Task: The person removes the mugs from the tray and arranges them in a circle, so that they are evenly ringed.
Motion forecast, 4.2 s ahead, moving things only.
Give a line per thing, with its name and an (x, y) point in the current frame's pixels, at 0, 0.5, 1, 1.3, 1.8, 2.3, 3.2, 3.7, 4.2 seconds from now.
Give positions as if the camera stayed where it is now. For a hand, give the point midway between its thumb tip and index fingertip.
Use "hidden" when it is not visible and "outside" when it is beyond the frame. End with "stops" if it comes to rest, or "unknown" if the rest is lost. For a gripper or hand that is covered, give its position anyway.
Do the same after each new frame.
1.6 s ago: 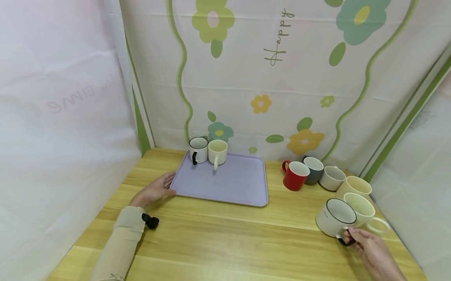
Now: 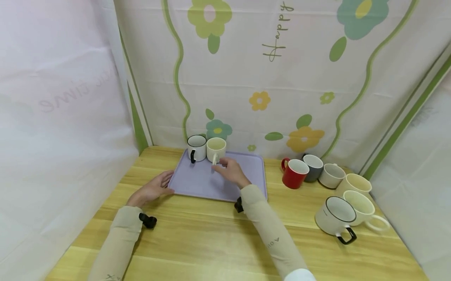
cream mug: (216, 150) (216, 153) (218, 168) (231, 172) (275, 188) (302, 198) (307, 203) stops
right hand: (214, 165) (213, 165) (220, 170) (232, 180) (273, 202) (296, 212) (301, 214) (298, 215) (299, 224)

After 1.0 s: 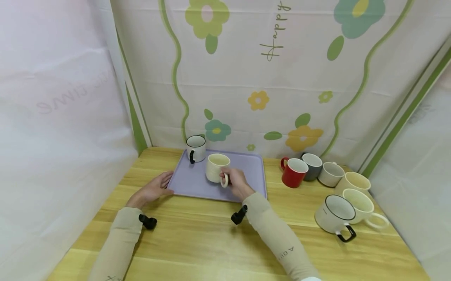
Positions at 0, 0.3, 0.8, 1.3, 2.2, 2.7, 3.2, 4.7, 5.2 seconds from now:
cream mug: (218, 168) (230, 172) (274, 187) (301, 197) (307, 202) stops
small white mug with black rim and handle: (196, 148) (196, 148) (196, 148) (196, 148) (196, 148) (196, 148) (196, 148) (193, 161) (219, 167)
right hand: (219, 170) (231, 180) (273, 201) (296, 211) (301, 213) (298, 214) (299, 223) (187, 171) (203, 175)

